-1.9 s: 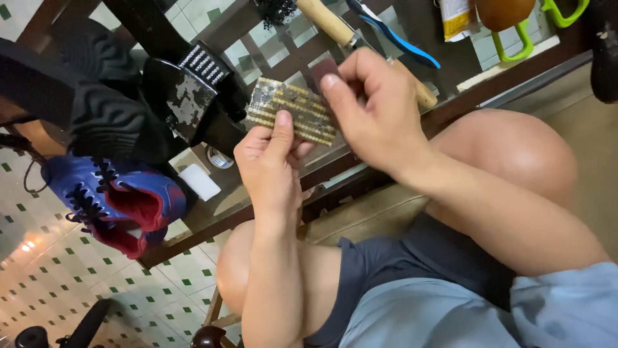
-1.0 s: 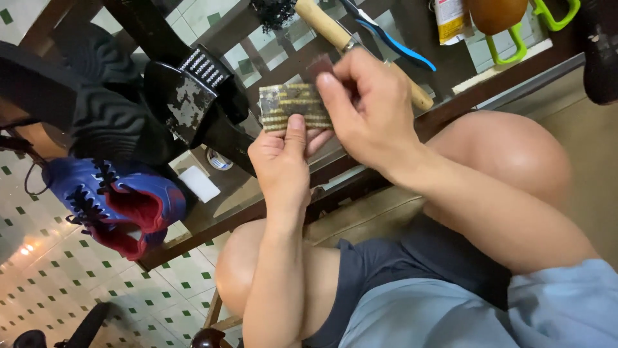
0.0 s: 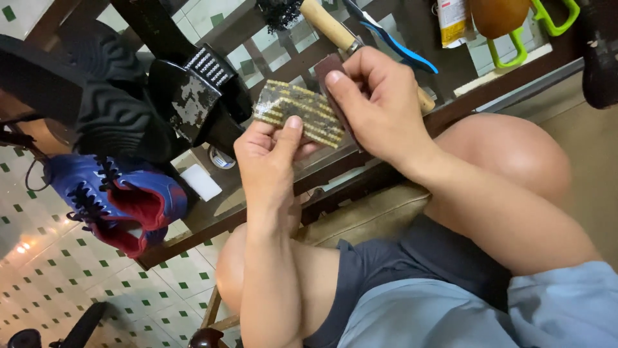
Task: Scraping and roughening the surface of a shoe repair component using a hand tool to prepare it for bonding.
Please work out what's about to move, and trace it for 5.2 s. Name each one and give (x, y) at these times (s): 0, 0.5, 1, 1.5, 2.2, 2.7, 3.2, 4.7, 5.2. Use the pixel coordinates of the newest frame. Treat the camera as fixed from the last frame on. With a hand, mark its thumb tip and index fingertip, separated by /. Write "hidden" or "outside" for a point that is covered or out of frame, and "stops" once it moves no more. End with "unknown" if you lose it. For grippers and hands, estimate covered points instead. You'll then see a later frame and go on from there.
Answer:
gold-striped rectangular shoe strap piece: (299, 112) (295, 112) (306, 120) (321, 135) (307, 120) (294, 118) (291, 125) (301, 105) (302, 105)
folded dark brown sandpaper: (331, 81) (316, 103) (312, 90) (307, 72) (337, 68) (322, 102) (308, 121) (326, 94) (322, 88)
left hand: (294, 122)/(300, 116) (293, 120)/(300, 114) (310, 125)/(318, 121) (320, 133)/(328, 128) (298, 123)/(307, 118) (290, 127)/(293, 112) (283, 129)/(292, 117) (300, 117)/(310, 123) (310, 116)/(319, 114)
right hand: (335, 82)/(339, 91) (322, 109)/(330, 111) (319, 97)/(330, 98) (315, 81)/(325, 85) (340, 64)/(344, 74) (331, 98)/(325, 92) (325, 116)/(313, 110) (329, 99)/(335, 105) (324, 98)/(332, 103)

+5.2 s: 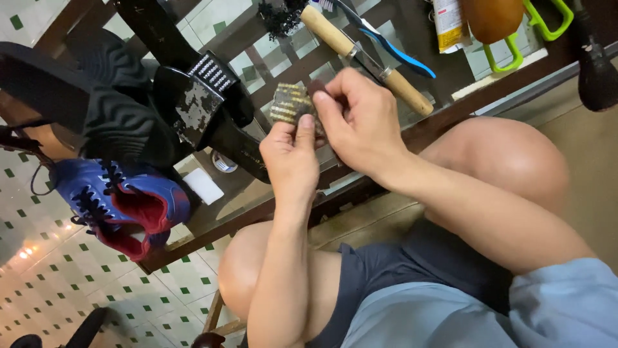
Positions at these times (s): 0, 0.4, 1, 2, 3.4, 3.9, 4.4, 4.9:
gold-striped rectangular shoe strap piece: (299, 108) (301, 109) (301, 110) (308, 117) (316, 122) (295, 108) (290, 112) (298, 110)
folded dark brown sandpaper: (319, 91) (320, 81) (332, 84) (312, 70) (305, 62) (325, 90) (343, 107) (310, 89)
left hand: (307, 119)/(316, 116) (307, 122)/(312, 120) (297, 119)/(305, 119) (311, 126)/(316, 126) (314, 126)/(321, 127) (289, 115)/(294, 110) (281, 115)/(284, 113) (302, 118)/(306, 111)
right hand: (321, 101)/(328, 105) (322, 90)/(327, 97) (337, 83)/(337, 89) (315, 80)/(322, 85) (309, 70)/(315, 76) (324, 78)/(322, 83) (330, 80)/(332, 92) (315, 98)/(323, 97)

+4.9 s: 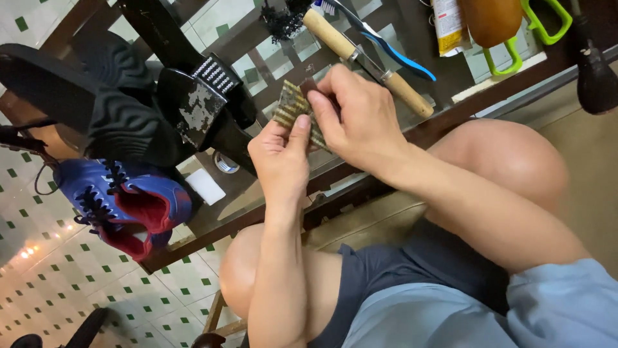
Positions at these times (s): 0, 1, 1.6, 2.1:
gold-striped rectangular shoe strap piece: (300, 111) (313, 117) (300, 106) (307, 109)
folded dark brown sandpaper: (312, 90) (311, 61) (312, 85) (313, 67)
right hand: (317, 99)/(325, 99) (318, 67)/(324, 67) (316, 94)/(325, 96) (316, 77)/(326, 81)

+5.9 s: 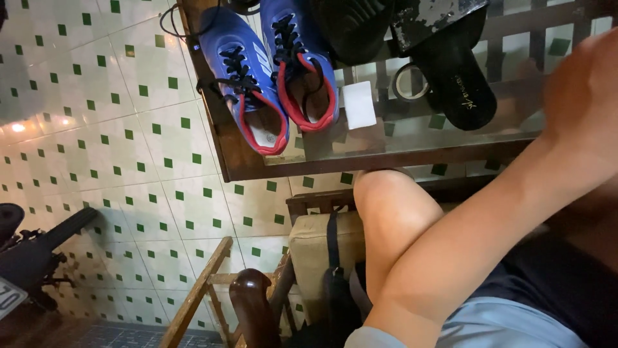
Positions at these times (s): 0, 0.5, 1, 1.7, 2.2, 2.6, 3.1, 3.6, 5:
gold-striped rectangular shoe strap piece: hidden hidden outside (569, 81) (537, 88) outside outside outside (589, 58)

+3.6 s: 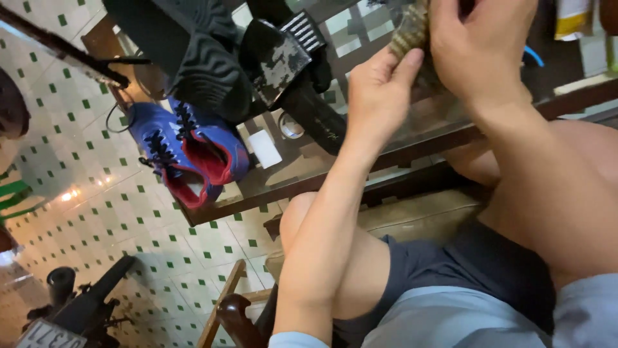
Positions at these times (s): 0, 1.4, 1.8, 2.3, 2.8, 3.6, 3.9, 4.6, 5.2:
gold-striped rectangular shoe strap piece: (415, 34) (389, 59) (379, 57) (390, 76) (384, 73) (388, 64) (385, 52) (395, 74) (382, 53)
folded dark brown sandpaper: hidden (433, 20) (410, 27) (413, 2) (422, 35) (413, 7) (406, 25) (422, 15) (412, 9)
left hand: (410, 58)/(414, 59) (375, 54)/(385, 61) (381, 70)/(389, 63) (392, 81)/(403, 72) (378, 68)/(379, 59) (386, 78)/(391, 83) (381, 72)/(390, 76) (380, 68)/(391, 63) (377, 63)/(388, 57)
right hand: outside/(450, 3) (434, 28)/(439, 37) (412, 34)/(422, 35) (416, 11)/(427, 17) (422, 46)/(432, 49) (413, 21)/(423, 29) (407, 32)/(416, 39) (424, 17)/(426, 25) (410, 21)/(420, 24)

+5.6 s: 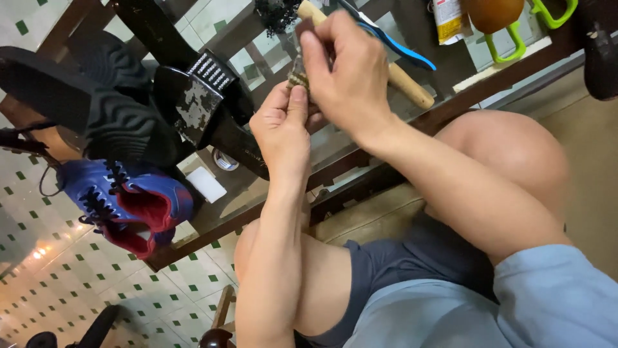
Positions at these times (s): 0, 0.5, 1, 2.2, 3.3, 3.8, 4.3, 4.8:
gold-striped rectangular shoe strap piece: (299, 75) (294, 78) (288, 63) (293, 83) (290, 90) (283, 89) (287, 82) (282, 77)
folded dark brown sandpaper: (305, 32) (302, 39) (297, 46) (314, 45) (306, 50) (295, 70) (300, 45) (294, 53)
left hand: (297, 90)/(308, 80) (292, 85)/(300, 74) (292, 83)/(301, 74) (267, 81)/(275, 84) (271, 91)/(263, 89) (265, 88)/(265, 75) (281, 92)/(262, 71) (281, 93)/(257, 74)
right hand: (309, 44)/(319, 51) (304, 48)/(314, 52) (300, 54)/(312, 61) (316, 50)/(323, 55) (307, 58)/(316, 63) (296, 79)/(307, 82) (300, 54)/(309, 59) (297, 59)/(306, 64)

